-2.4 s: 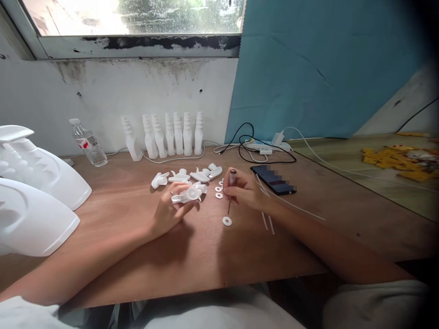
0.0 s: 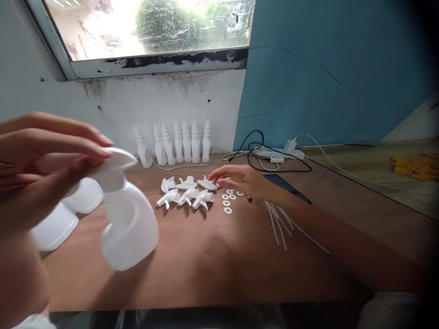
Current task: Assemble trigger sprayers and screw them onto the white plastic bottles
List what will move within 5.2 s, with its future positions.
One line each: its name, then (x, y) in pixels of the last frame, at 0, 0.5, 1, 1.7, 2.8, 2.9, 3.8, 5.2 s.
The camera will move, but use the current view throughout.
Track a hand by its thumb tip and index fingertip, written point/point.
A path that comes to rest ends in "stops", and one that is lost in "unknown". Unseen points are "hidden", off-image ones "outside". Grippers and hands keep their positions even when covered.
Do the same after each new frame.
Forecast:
small screwdriver: (248, 197) (248, 197) (248, 197) (248, 197) (248, 197) (248, 197) (248, 197) (239, 193)
white plastic bottle: hidden (226, 175) (218, 165) (225, 187) (200, 149) (203, 148) (207, 154) (207, 154)
white trigger sprayer head: hidden (237, 95) (258, 79) (289, 72) hidden hidden (226, 148) (199, 224)
right hand: (218, 184)/(209, 180) (239, 120)/(243, 119) (252, 109)/(253, 113) (278, 100)/(246, 116) unknown

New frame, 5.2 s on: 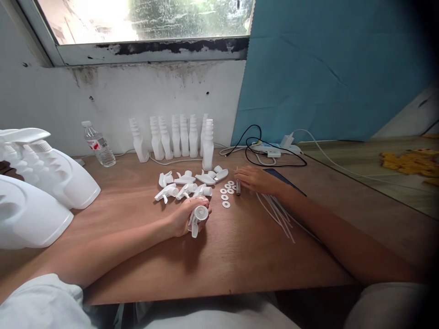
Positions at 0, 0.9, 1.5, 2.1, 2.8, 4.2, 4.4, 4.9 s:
small screwdriver: (238, 186) (235, 240) (240, 220) (238, 194) (234, 238) (244, 208) (240, 209) (236, 195)
right hand: (240, 180)/(237, 182) (215, 225)/(223, 235) (221, 216)/(223, 219) (225, 198)/(229, 200) (216, 227)/(218, 234) (226, 212)/(230, 215) (223, 210)/(227, 212) (227, 198)/(230, 200)

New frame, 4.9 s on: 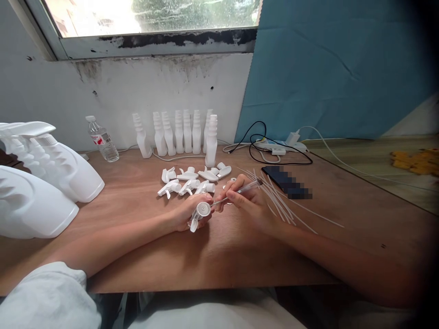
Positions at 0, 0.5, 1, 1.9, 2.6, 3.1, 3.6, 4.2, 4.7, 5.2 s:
small screwdriver: hidden (230, 191) (228, 190) (251, 176) (250, 188) stops
white trigger sprayer head: (200, 214) (201, 213) (202, 209) (201, 211) (179, 204) stops
white ring washer: hidden (204, 208) (231, 208) stops
white plastic bottle: (77, 175) (77, 175) (77, 175) (77, 175) (77, 175) (77, 175) (82, 173) (193, 207) (199, 178) (192, 207)
white trigger sprayer head: (34, 129) (34, 129) (34, 129) (34, 129) (34, 129) (48, 128) (56, 127) (160, 123) (225, 97) (230, 78)
left hand: (214, 197)/(212, 209) (214, 197)/(212, 209) (212, 194)/(213, 204) (206, 204)/(204, 198) (185, 180)/(185, 183) unknown
right hand: (231, 193)/(235, 195) (224, 191)/(229, 195) (221, 189)/(223, 193) (234, 181)/(237, 183) (252, 183)/(243, 185) (252, 183)/(242, 185) (252, 182)/(242, 185) (191, 165)/(187, 152) (212, 123)/(212, 121) (229, 108)/(212, 113)

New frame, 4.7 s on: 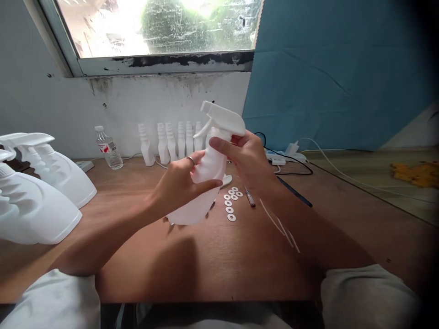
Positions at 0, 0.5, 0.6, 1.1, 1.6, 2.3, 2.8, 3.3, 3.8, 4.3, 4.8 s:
small screwdriver: (250, 197) (250, 197) (250, 197) (250, 197) (250, 197) (250, 197) (250, 197) (251, 198) (263, 185) (255, 233) (251, 206)
white plastic bottle: (200, 187) (194, 215) (184, 215) (180, 168) (198, 150) (201, 153) stops
white trigger sprayer head: (223, 120) (226, 108) (229, 104) outside (404, 19) (244, 139) (219, 215) (214, 218) stops
thin white dip tube: hidden hidden hidden (304, 132) (299, 138) (280, 208) hidden hidden hidden hidden hidden
left hand: (221, 183)/(207, 155) (211, 174)/(215, 171) (197, 162)/(216, 168) (188, 143)/(188, 141) (203, 138)/(194, 137) (205, 135)/(207, 145) (218, 205)/(223, 208) (216, 200)/(223, 215) (219, 203)/(221, 214) (218, 203)/(218, 213) (219, 204)/(217, 211)
right hand: (212, 138)/(213, 135) (228, 126)/(213, 129) (229, 126)/(215, 124) outside (382, 52)/(362, 48) (254, 132)/(264, 150) (242, 176)/(241, 181) (246, 193)/(243, 194) (249, 187)/(250, 188) (231, 217)/(242, 229) (232, 202)/(245, 213)

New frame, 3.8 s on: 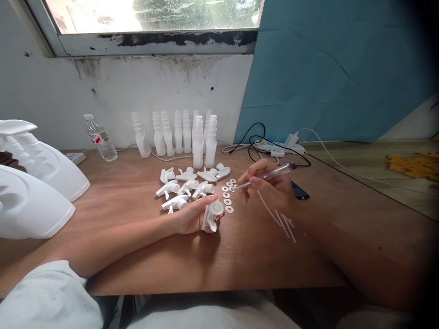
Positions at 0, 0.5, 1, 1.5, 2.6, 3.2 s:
small screwdriver: (266, 176) (255, 227) (252, 199) (257, 206) (249, 198) (240, 191)
left hand: (217, 195)/(219, 207) (217, 196)/(217, 205) (217, 196)/(216, 204) (219, 201)/(216, 204) (219, 201)/(215, 210) (216, 196)/(211, 217)
right hand: (250, 179)/(251, 180) (230, 210)/(241, 222) (231, 194)/(245, 206) (232, 198)/(245, 211) (233, 191)/(244, 201) (230, 186)/(236, 197)

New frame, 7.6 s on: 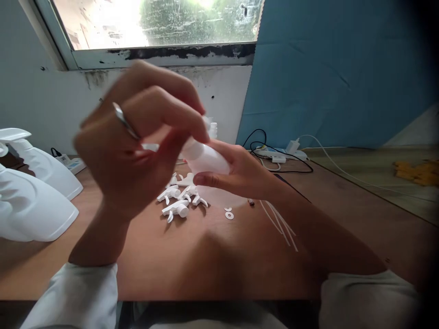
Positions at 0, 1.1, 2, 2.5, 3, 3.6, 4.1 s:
white plastic bottle: (216, 178) hidden (168, 144) (178, 149) (180, 150) (185, 151) (185, 151)
white trigger sprayer head: (189, 139) hidden (273, 139) (264, 146) (257, 154) (213, 187) (212, 239)
thin white dip tube: hidden hidden hidden (275, 194) (255, 211) (254, 216) (254, 216)
left hand: (203, 130)/(210, 141) (193, 194)/(226, 166) (167, 142)/(168, 138) (180, 152)/(171, 147) unknown

